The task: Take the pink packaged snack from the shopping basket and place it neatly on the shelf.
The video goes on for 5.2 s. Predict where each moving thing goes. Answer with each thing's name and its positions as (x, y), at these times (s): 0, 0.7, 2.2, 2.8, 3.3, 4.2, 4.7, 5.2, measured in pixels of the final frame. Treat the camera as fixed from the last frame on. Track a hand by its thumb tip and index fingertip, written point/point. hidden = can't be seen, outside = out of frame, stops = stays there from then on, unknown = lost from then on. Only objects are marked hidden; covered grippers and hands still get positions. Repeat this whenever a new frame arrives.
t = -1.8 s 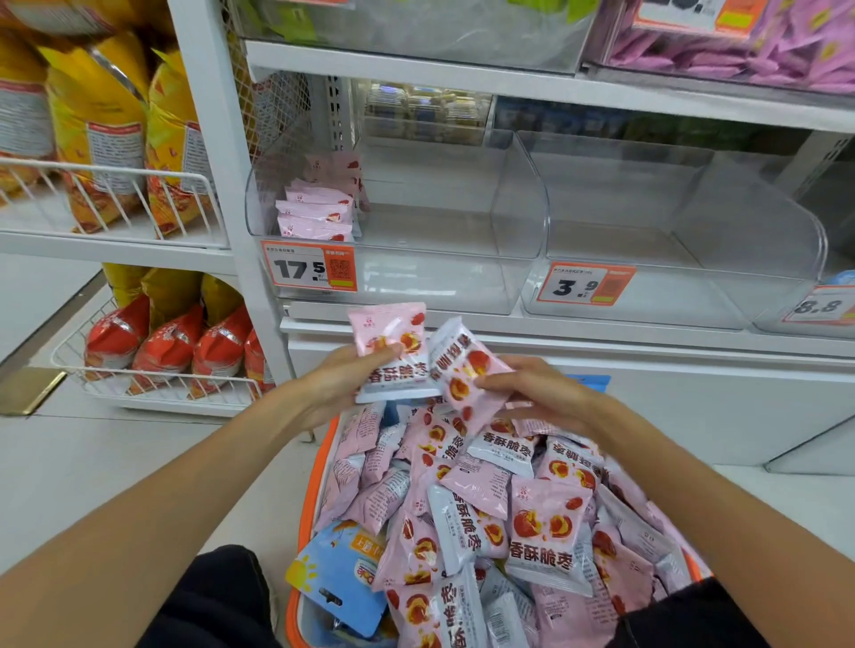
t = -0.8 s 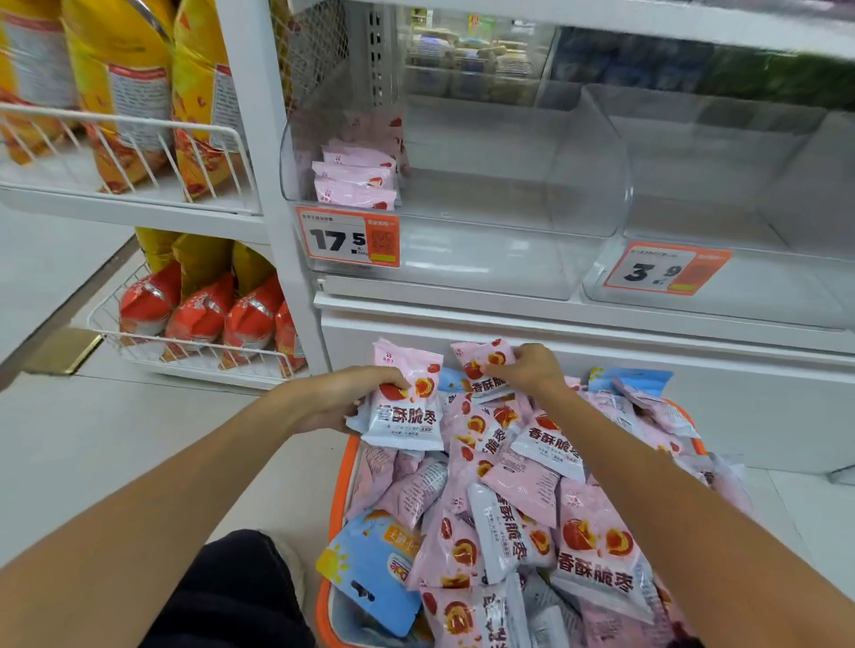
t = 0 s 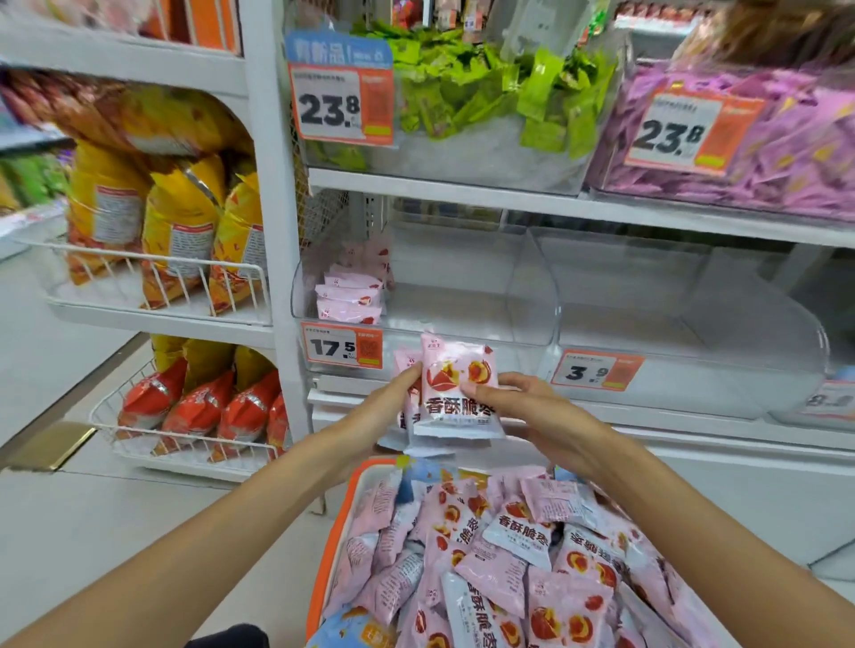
pink snack packet: (458, 387) (435, 264) (410, 280) stops
pink snack packet: hidden hidden hidden hidden hidden (514, 507) (506, 507) (432, 486)
pink snack packet: hidden hidden hidden hidden hidden (542, 491) (542, 487) (516, 448)
left hand: (430, 356)/(443, 383) (427, 262)/(420, 265) (394, 274)/(405, 236) (396, 267)/(398, 237) (436, 344)/(445, 335) (490, 500)/(490, 504) (499, 493)/(483, 479) (427, 480)/(437, 464)
right hand: (460, 389)/(470, 389) (428, 263)/(435, 262) (408, 293)/(428, 267) (426, 287)/(441, 274) (489, 334)/(484, 339) (538, 520)/(555, 484) (545, 479)/(544, 470) (520, 446)/(520, 440)

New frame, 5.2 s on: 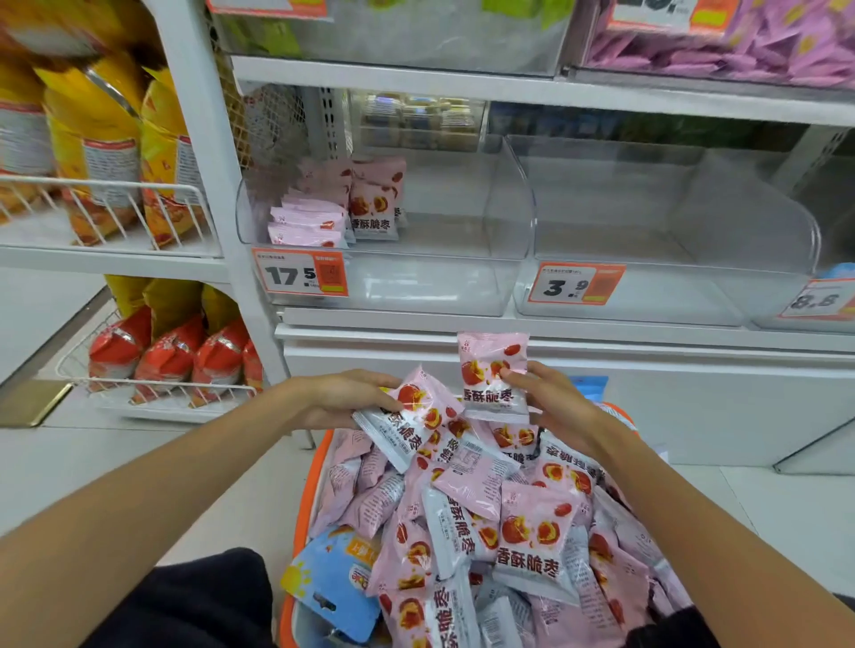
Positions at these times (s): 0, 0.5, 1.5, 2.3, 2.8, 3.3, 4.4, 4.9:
pink snack packet: (407, 417) (406, 392) hidden hidden hidden hidden hidden hidden
pink snack packet: (493, 375) (477, 364) (385, 397) (417, 423) hidden hidden hidden hidden
pink snack packet: hidden hidden (466, 440) (438, 371) (400, 210) (399, 193) (376, 225) (378, 226)
left hand: (402, 412)/(413, 397) (395, 388)/(399, 390) (381, 381)/(376, 391) (413, 333)/(448, 372) (397, 216)/(400, 221) (403, 190)/(383, 189) (363, 223)/(375, 168) (366, 221)/(374, 178)
right hand: (496, 372)/(499, 368) (487, 366)/(480, 369) (453, 448)/(471, 442) (444, 337)/(450, 336) (405, 210)/(416, 210) (392, 194)/(404, 182) (377, 236)/(376, 225) (382, 234)/(390, 221)

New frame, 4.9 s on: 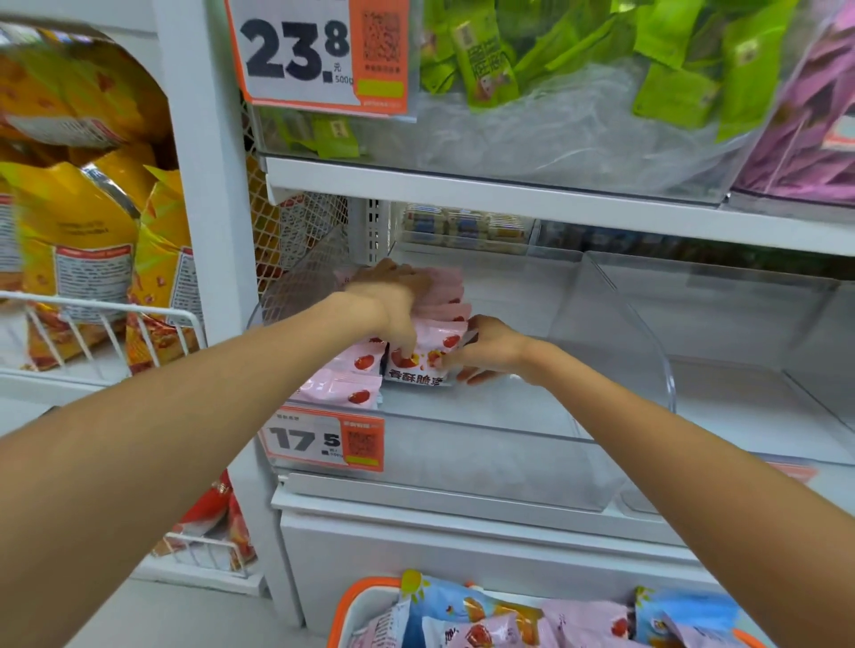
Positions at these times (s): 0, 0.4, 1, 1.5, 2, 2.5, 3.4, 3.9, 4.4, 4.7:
left hand: (412, 348)/(425, 292) (404, 326)/(411, 286) (408, 311)/(419, 282) (446, 373)/(459, 363) outside outside (453, 642)/(462, 642) outside outside/(468, 643) outside
right hand: (431, 366)/(441, 346) (420, 350)/(436, 348) (434, 360)/(448, 345) (499, 394)/(492, 388) outside outside outside outside outside outside

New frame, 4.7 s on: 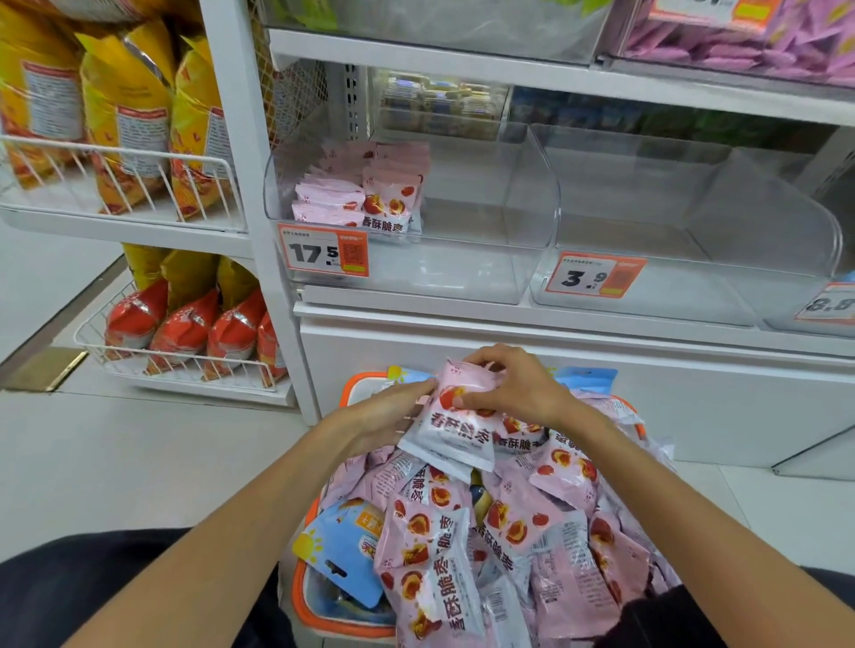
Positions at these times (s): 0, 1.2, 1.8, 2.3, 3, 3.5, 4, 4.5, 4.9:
pink snack packet: (430, 452) (394, 448) hidden hidden hidden hidden hidden hidden hidden
pink snack packet: (461, 414) (384, 401) (409, 369) (407, 216) (386, 201) hidden hidden hidden hidden
pink snack packet: hidden (444, 534) (456, 361) (468, 228) (424, 204) (413, 223) (398, 233) (394, 225) (391, 232)
left hand: (441, 381)/(458, 398) (390, 411)/(398, 414) (418, 377)/(431, 380) (467, 217)/(458, 234) (421, 213)/(379, 195) (392, 230)/(373, 181) (381, 203)/(379, 194) (383, 226)/(376, 185) (381, 227)/(394, 197)
right hand: (450, 401)/(457, 372) (440, 521)/(440, 504) (457, 354)/(466, 352) (458, 225)/(440, 234) (417, 214)/(414, 206) (407, 247)/(412, 244) (393, 256)/(397, 255) (392, 250)/(389, 245) (413, 234)/(399, 216)

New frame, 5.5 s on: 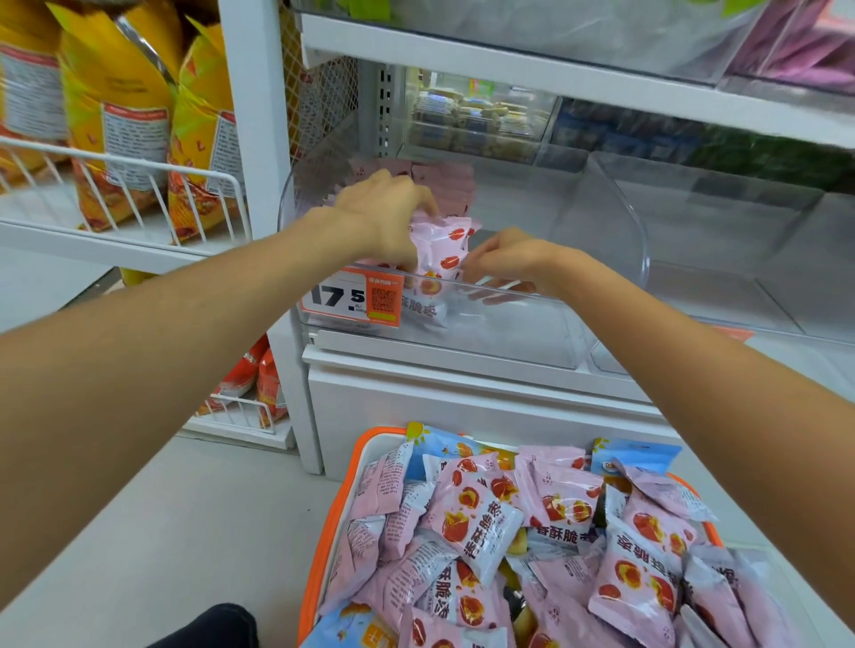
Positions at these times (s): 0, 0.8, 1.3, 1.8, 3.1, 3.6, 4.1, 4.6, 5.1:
pink snack packet: hidden hidden hidden outside (413, 494) (429, 521) (438, 541) (458, 593) (443, 603)
pink snack packet: (473, 520) (473, 520) (473, 520) (473, 520) (473, 520) (489, 525) (504, 498) (459, 512) (447, 512)
left hand: (418, 263)/(434, 210) (415, 255)/(404, 246) (437, 232)/(446, 229) (423, 535)/(443, 538) (416, 471)/(405, 469) (429, 493)/(422, 496) (431, 503)/(445, 520) (454, 494)/(456, 520) (409, 489)/(437, 535)
right hand: (460, 280)/(458, 279) (446, 267)/(453, 267) (497, 267)/(493, 265) (514, 574)/(499, 565) (516, 503)/(504, 493) (484, 529)/(508, 529) (518, 516)/(516, 508) (524, 561)/(544, 533) outside/(552, 581)

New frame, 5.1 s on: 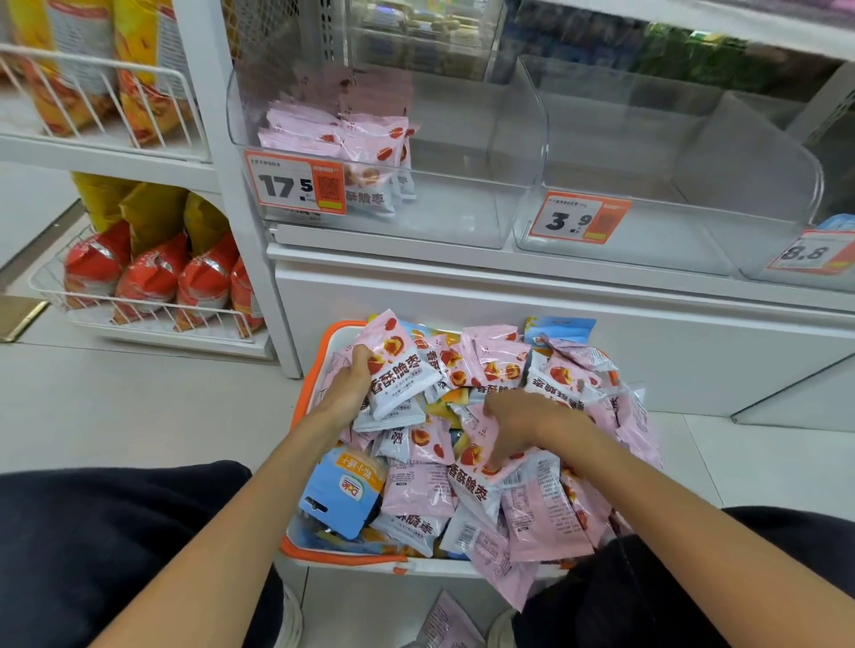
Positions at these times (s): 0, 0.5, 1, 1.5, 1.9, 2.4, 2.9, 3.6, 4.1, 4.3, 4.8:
pink snack packet: (390, 413) (366, 388) (370, 387) (385, 372) hidden hidden hidden hidden hidden hidden hidden
pink snack packet: (395, 362) (395, 346) (400, 351) (424, 366) (401, 361) (408, 325) hidden hidden hidden hidden hidden
pink snack packet: (484, 461) (456, 410) (465, 317) (443, 326) (461, 355) (450, 318) (430, 176) (456, 93) (450, 112) (438, 118) (436, 120)
left hand: (363, 346)/(388, 378) (379, 333)/(383, 357) (390, 339)/(387, 358) (405, 328)/(409, 340) (422, 336)/(415, 356) (415, 291)/(426, 320) (463, 171)/(460, 170) (465, 111)/(443, 81) (445, 123)/(430, 76) (432, 112)/(425, 79) (426, 123)/(427, 78)
right hand: (486, 463)/(480, 410) (457, 398)/(467, 411) (459, 332)/(460, 307) (448, 340)/(463, 300) (468, 361)/(440, 308) (450, 293)/(432, 308) (454, 164)/(427, 182) (448, 112)/(443, 102) (445, 124)/(440, 110) (431, 136)/(436, 114) (426, 144)/(432, 131)

